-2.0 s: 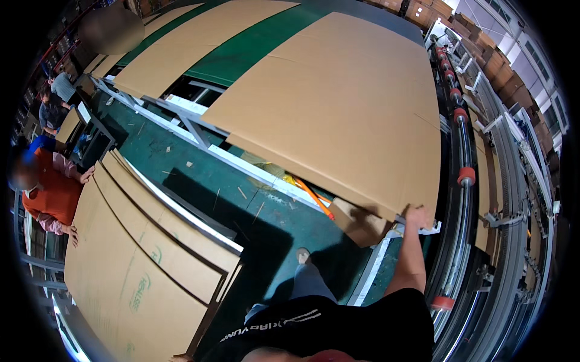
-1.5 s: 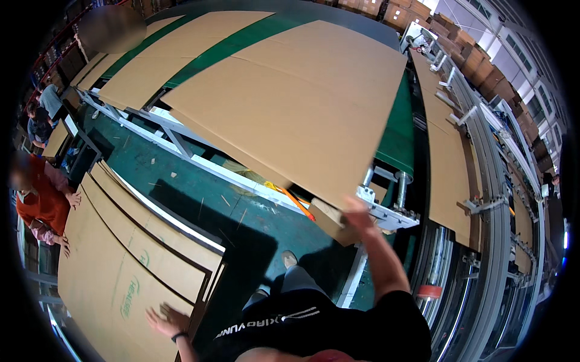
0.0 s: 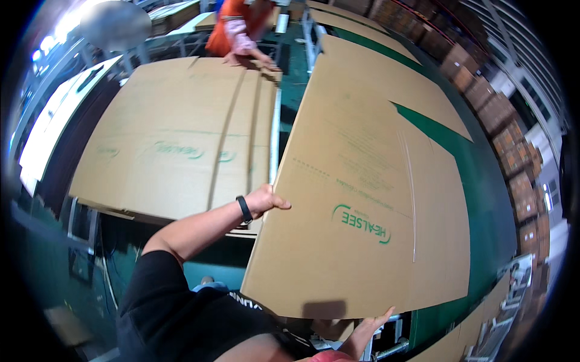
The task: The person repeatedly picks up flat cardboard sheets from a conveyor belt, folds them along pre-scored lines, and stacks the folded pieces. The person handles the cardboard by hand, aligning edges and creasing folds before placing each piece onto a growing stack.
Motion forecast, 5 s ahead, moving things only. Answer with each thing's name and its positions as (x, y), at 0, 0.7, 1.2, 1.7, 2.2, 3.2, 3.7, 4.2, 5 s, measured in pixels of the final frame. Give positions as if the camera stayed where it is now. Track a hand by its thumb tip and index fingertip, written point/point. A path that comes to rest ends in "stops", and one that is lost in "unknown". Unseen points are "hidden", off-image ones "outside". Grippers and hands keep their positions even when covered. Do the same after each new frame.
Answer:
cardboard box blank with green print: (372, 186) (172, 142) (176, 146) (191, 141) (143, 149) (163, 152) (172, 151) (169, 159) (158, 159)
left hand: (291, 206)/(296, 196) (91, 164)/(91, 155) (161, 223)/(163, 213) (161, 222)/(162, 215) (165, 222)/(165, 212) (161, 219)/(158, 205) (160, 218)/(157, 204) (160, 218)/(156, 202) (163, 222)/(164, 205)
right hand: (393, 304)/(392, 294) (152, 240)/(150, 237) (237, 240)/(236, 239) (358, 210)/(364, 205) (181, 193)/(173, 170) (165, 223)/(160, 211) (164, 220)/(160, 210) (164, 219)/(160, 209) (184, 200)/(180, 190)

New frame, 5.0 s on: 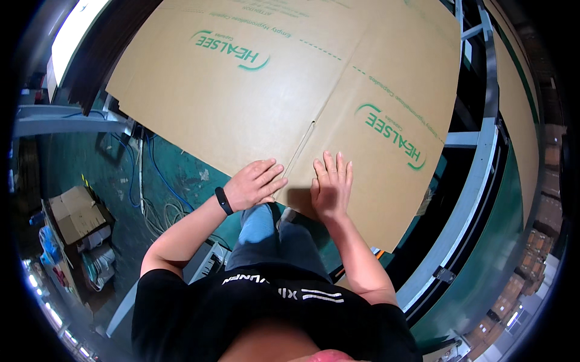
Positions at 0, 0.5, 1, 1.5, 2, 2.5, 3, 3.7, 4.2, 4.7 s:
cardboard box blank with green print: (295, 91) (317, 64) (296, 67) (282, 58) (258, 62) (247, 54) (267, 62) (249, 69) (286, 73) (308, 47)
left hand: (274, 199)/(284, 176) (272, 198)/(289, 185) (277, 191)/(290, 179) (279, 192)/(294, 176) (275, 198)/(290, 178) (282, 198)/(284, 192) (310, 206)/(310, 205) (279, 199)/(284, 192) (275, 202)/(283, 181) (271, 199)/(288, 175)
right hand: (317, 179)/(318, 162) (325, 183)/(336, 164) (401, 200)/(406, 197) (404, 201)/(415, 200) (320, 204)/(349, 187) (283, 235)/(298, 226) (326, 195)/(339, 191) (283, 210)/(292, 201) (300, 187)/(319, 165) (403, 213)/(401, 217)

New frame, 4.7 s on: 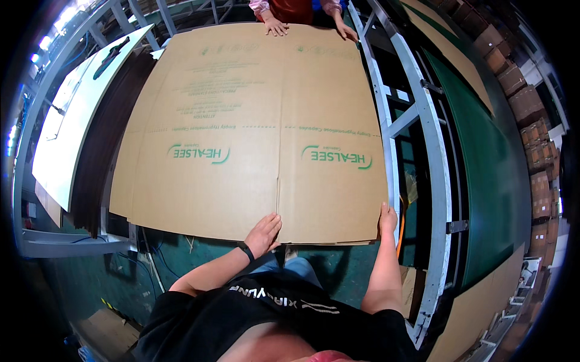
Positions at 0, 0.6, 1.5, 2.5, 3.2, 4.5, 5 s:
cardboard box blank with green print: (249, 131) (255, 138) (314, 157) (338, 145) (338, 145) hidden hidden
cardboard box blank with green print: (478, 303) (478, 303) (478, 303) (538, 240) (518, 203) (322, 159) (383, 203)
left hand: (277, 245)/(280, 222) (243, 251)/(247, 229) (235, 243)/(242, 225) (365, 195)/(375, 181) (429, 230)/(428, 223) (173, 221)/(171, 201) (258, 254)/(266, 242)
right hand: (382, 203)/(384, 207) (355, 223)/(363, 224) (363, 218)/(372, 214) (451, 232)/(446, 228) (471, 248)/(479, 254) (275, 265)/(266, 264) (429, 231)/(426, 225)

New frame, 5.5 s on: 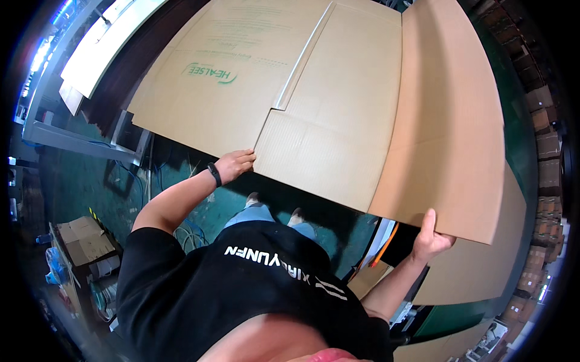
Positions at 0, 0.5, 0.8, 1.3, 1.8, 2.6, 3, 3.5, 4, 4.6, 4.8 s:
cardboard box blank with green print: (313, 104) (246, 85) (246, 91) (254, 81) (266, 95) (258, 79) (263, 72) (262, 79) (262, 76) (259, 80) (261, 84)
left hand: (248, 168)/(251, 165) (249, 172)/(252, 168) (246, 172)/(250, 169) (242, 173)/(248, 167) (222, 199)/(227, 202) (247, 175)/(255, 161) stops
right hand: (436, 210)/(449, 202) (284, 172)/(277, 155) (282, 176)/(273, 156) (399, 147)/(395, 152) (401, 143)/(397, 157) (396, 135)/(392, 148) (386, 134)/(388, 146) (378, 134)/(387, 142) (377, 139)/(385, 143) (297, 130)/(310, 115) (279, 106)/(288, 91)

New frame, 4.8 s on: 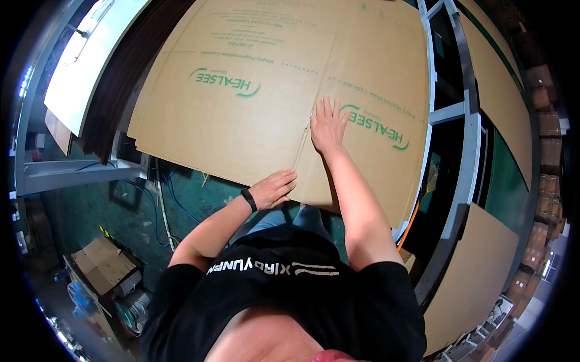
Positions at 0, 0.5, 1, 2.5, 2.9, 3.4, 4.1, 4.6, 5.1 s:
cardboard box blank with green print: (290, 95) (294, 90) (316, 83) (382, 85) (382, 85) (382, 85) hidden hidden hidden
cardboard box blank with green print: (471, 271) (471, 271) (471, 271) (550, 214) (523, 169) (537, 194) (375, 110) (367, 114) (401, 154)
left hand: (287, 199)/(294, 184) (287, 197)/(296, 182) (272, 190)/(283, 178) (456, 192)/(451, 195) (476, 167)/(473, 162) (489, 178)/(485, 168) (140, 146)/(132, 124) (301, 220)/(319, 203) (292, 198)/(306, 182)
right hand: (312, 120)/(320, 102) (309, 154)/(313, 152) (399, 203)/(404, 202) unknown

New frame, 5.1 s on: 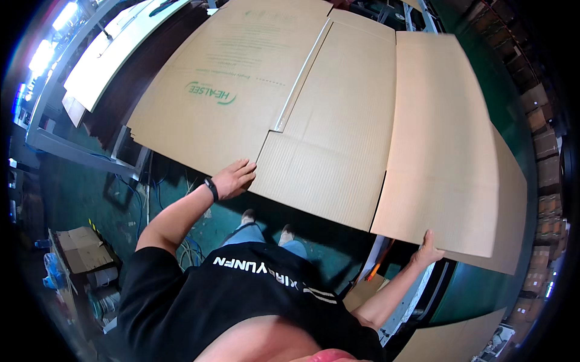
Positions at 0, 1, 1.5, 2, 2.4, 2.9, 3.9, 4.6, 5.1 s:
cardboard box blank with green print: (308, 127) (256, 109) (268, 115) (264, 115) (257, 104) (252, 100) (267, 94) (333, 115) (310, 102)
cardboard box blank with green print: hidden hidden hidden hidden hidden (455, 308) (455, 308) (455, 308) (461, 273)
left hand: (243, 191)/(254, 176) (252, 188)/(254, 169) (253, 187)/(252, 163) (252, 187)/(253, 163) (254, 187)/(256, 161) (253, 185)/(255, 161) (251, 187)/(260, 164) (235, 176)/(247, 155) (239, 160)/(239, 149)
right hand: (426, 231)/(437, 227) (262, 190)/(254, 170) (257, 190)/(254, 177) (256, 188)/(255, 178) (257, 187)/(257, 176) (257, 184)/(258, 176) (338, 153)/(356, 144) (374, 195)/(390, 193) (382, 347)/(377, 350)

